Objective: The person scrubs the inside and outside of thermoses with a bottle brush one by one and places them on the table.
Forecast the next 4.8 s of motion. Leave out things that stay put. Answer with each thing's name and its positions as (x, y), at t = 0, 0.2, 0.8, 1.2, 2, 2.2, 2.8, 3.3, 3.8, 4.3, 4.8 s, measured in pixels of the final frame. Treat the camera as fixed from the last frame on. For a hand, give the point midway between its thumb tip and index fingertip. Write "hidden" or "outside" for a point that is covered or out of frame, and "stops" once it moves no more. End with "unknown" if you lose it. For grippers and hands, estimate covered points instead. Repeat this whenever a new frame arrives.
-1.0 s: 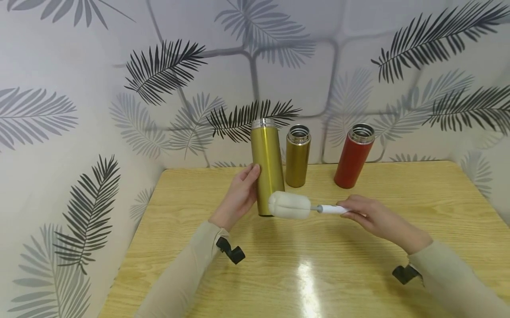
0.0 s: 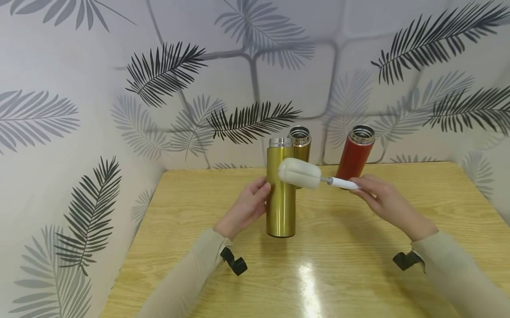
gold thermos: (280, 188) (280, 192) (279, 185) (273, 177) (276, 182) (279, 186) (281, 191) (275, 183) (271, 176) (277, 187) (281, 188)
white sponge bottle brush: (331, 181) (334, 175) (327, 190) (324, 208) (328, 194) (330, 186) (332, 174) (324, 202) (324, 209) (330, 190) (336, 170)
left hand: (276, 179) (281, 183) (276, 177) (269, 170) (270, 174) (273, 177) (279, 180) (271, 176) (266, 169) (271, 175) (278, 181)
right hand: (344, 186) (344, 182) (337, 194) (335, 208) (339, 197) (340, 189) (345, 183) (337, 203) (336, 207) (344, 193) (350, 178)

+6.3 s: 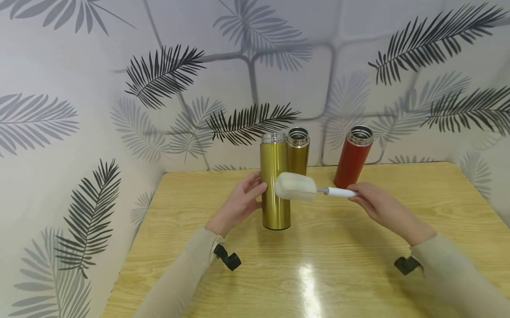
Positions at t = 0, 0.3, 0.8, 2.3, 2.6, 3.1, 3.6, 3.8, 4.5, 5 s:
gold thermos: (275, 182) (275, 188) (277, 188) (267, 163) (272, 164) (270, 161) (269, 163) (272, 165) (259, 165) (213, 164)
white sponge bottle brush: (328, 191) (328, 177) (325, 183) (321, 211) (318, 203) (316, 208) (312, 210) (318, 209) (317, 217) (335, 216)
left hand: (269, 176) (275, 180) (275, 179) (269, 164) (274, 166) (274, 165) (272, 165) (275, 167) (262, 168) (220, 166)
right hand: (341, 192) (343, 183) (336, 191) (341, 212) (338, 204) (335, 209) (332, 209) (338, 209) (336, 217) (351, 219)

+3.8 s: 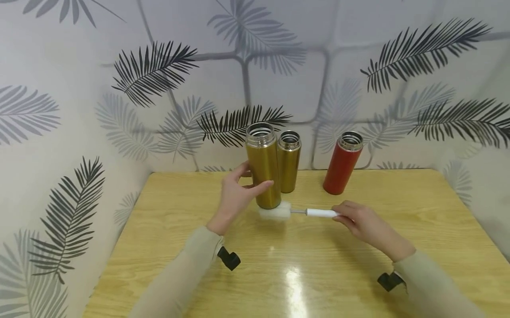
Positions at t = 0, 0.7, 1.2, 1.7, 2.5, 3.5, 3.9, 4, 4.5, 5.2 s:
gold thermos: (264, 168) (250, 167) (203, 165) (174, 166) (163, 171) stops
white sponge bottle brush: (308, 212) (307, 220) (324, 220) (325, 223) (323, 225) (327, 217) (338, 206) (341, 202) (363, 205) (373, 204)
left hand: (266, 169) (253, 170) (211, 167) (183, 167) (174, 171) (170, 178) (196, 180) (202, 180) (226, 174) (264, 160)
right hand: (327, 212) (326, 221) (340, 223) (344, 224) (342, 225) (350, 216) (363, 209) (367, 206) (389, 196) (396, 191)

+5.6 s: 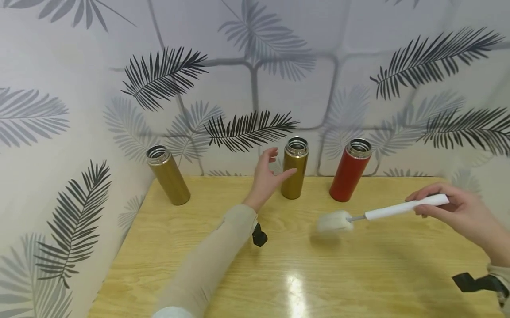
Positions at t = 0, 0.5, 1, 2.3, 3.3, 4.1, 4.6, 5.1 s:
gold thermos: (294, 169) (294, 169) (295, 171) (292, 209) (293, 210) (295, 213) (294, 214) (300, 201)
white sponge bottle brush: (379, 213) (382, 217) (382, 218) (380, 213) (398, 161) (356, 161) (347, 161) (353, 167)
left hand: (285, 158) (293, 158) (295, 162) (293, 198) (293, 199) (295, 204) (298, 205) (302, 202)
right hand: (403, 200) (400, 198) (401, 196) (397, 185) (442, 138) (387, 135) (369, 137) (368, 149)

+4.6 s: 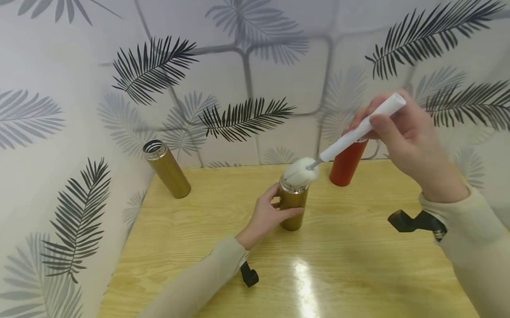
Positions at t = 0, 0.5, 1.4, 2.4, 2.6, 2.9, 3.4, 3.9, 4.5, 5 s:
gold thermos: (292, 201) (297, 188) (294, 182) (295, 185) (290, 183) (290, 184) (298, 185) (290, 182) (298, 185) (290, 181)
white sponge bottle brush: (339, 146) (345, 152) (321, 171) (323, 175) (330, 170) (322, 174) (315, 178) (322, 171) (316, 177) (328, 167)
left hand: (296, 192) (299, 189) (294, 183) (292, 187) (288, 186) (288, 187) (293, 187) (287, 185) (293, 187) (287, 184)
right hand: (361, 120) (360, 132) (338, 160) (341, 165) (352, 160) (343, 162) (327, 170) (347, 160) (329, 169) (353, 153)

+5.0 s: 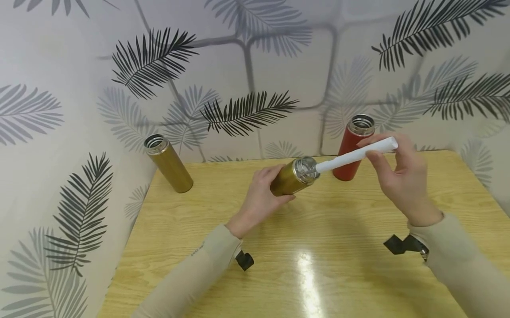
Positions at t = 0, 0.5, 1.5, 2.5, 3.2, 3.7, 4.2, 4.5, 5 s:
gold thermos: (292, 177) (293, 177) (286, 179) (288, 182) (282, 172) (279, 168) (280, 168) (281, 173) (294, 178)
white sponge bottle brush: (332, 163) (343, 159) (380, 145) (364, 138) (371, 148) (371, 152) (369, 152) (368, 148) (372, 132)
left hand: (289, 180) (289, 181) (281, 181) (284, 182) (279, 175) (275, 172) (276, 172) (281, 175) (287, 179)
right hand: (358, 149) (371, 143) (424, 121) (405, 124) (405, 130) (405, 132) (404, 130) (410, 128) (413, 119)

